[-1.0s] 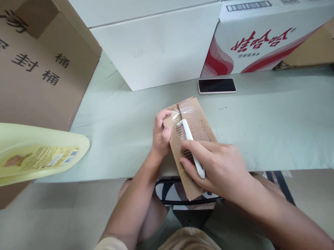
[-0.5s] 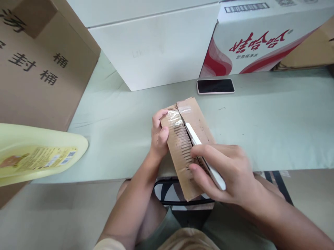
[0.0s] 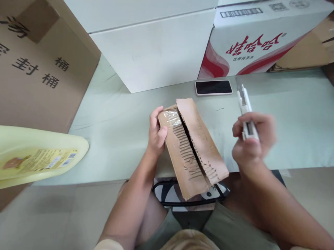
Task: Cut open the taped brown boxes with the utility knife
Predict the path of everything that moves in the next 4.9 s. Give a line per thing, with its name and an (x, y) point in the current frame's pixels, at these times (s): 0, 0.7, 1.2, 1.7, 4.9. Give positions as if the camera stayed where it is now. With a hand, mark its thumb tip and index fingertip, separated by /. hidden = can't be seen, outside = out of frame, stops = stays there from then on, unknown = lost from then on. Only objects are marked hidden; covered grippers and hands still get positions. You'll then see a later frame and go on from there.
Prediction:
small taped brown cardboard box: (192, 148) (187, 153) (145, 134) (182, 130) (182, 133)
white utility knife: (246, 115) (202, 124) (195, 121) hidden hidden
left hand: (166, 128)/(161, 109) (151, 117)/(156, 115) unknown
right hand: (247, 135)/(227, 122) (206, 126)/(202, 127) (199, 136)/(194, 140) (217, 146)/(199, 124) (220, 125)/(213, 120)

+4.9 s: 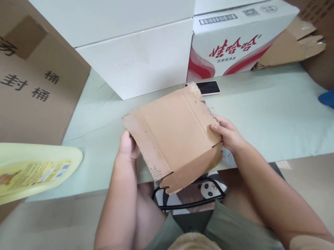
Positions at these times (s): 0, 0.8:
small taped brown cardboard box: (173, 136) (155, 109)
left hand: (136, 120)/(144, 126) (124, 118)/(123, 118)
right hand: (208, 125)/(203, 120) (205, 126)/(197, 125)

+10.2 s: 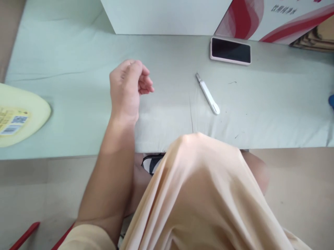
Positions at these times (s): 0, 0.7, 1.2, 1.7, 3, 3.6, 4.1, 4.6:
left hand: (139, 67)/(145, 77) (109, 54)/(119, 76) (77, 52)/(100, 73) (109, 54)/(121, 73) (158, 81)/(158, 90) (176, 85)/(173, 94) (189, 78)/(185, 89) (202, 91)/(198, 100)

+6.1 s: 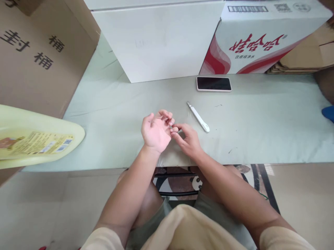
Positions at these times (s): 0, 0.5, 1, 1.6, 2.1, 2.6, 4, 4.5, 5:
white utility knife: (198, 117) (198, 117) (198, 117) (198, 117) (197, 116) (185, 118) (141, 101) (79, 14) (81, 27)
small brown cardboard box with notched flaps: hidden hidden hidden hidden hidden hidden (91, 25) (91, 25) (86, 43)
left hand: (155, 110)/(162, 118) (154, 111)/(161, 118) (149, 111)/(150, 116) (148, 112)/(148, 116) (148, 112)/(148, 116) (151, 111)/(151, 116) (137, 105)/(136, 108) (113, 107)/(112, 106) (107, 108)/(106, 109)
right hand: (171, 131)/(169, 130) (170, 132)/(168, 130) (184, 128)/(180, 123) (192, 123)/(194, 118) (195, 124)/(192, 121) (185, 126)/(182, 122) (135, 119)/(142, 117) (71, 37)/(81, 40) (83, 52)/(89, 51)

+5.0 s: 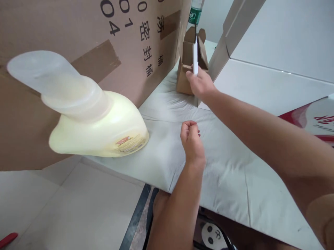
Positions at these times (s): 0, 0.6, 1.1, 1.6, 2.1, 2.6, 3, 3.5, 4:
white utility knife: (196, 56) outside outside outside outside outside outside (325, 182) outside
small brown cardboard box with notched flaps: (191, 66) (247, 145) (264, 149) (297, 160) (281, 154) (265, 150) (266, 151) (241, 136) (262, 129)
left hand: (196, 126)/(195, 127) (189, 129)/(187, 122) (224, 135)/(236, 124) (241, 151)/(248, 141) (253, 170)/(248, 143) (248, 144)/(231, 120) (253, 146)/(244, 117) (211, 130)/(220, 123) (220, 124)/(222, 133)
right hand: (187, 72)/(188, 72) (330, 171)/(321, 168) (321, 169)/(309, 165) outside outside/(333, 176) (302, 168)/(300, 168) (304, 169)/(302, 166) (294, 160)/(281, 164) (333, 185)/(293, 156)

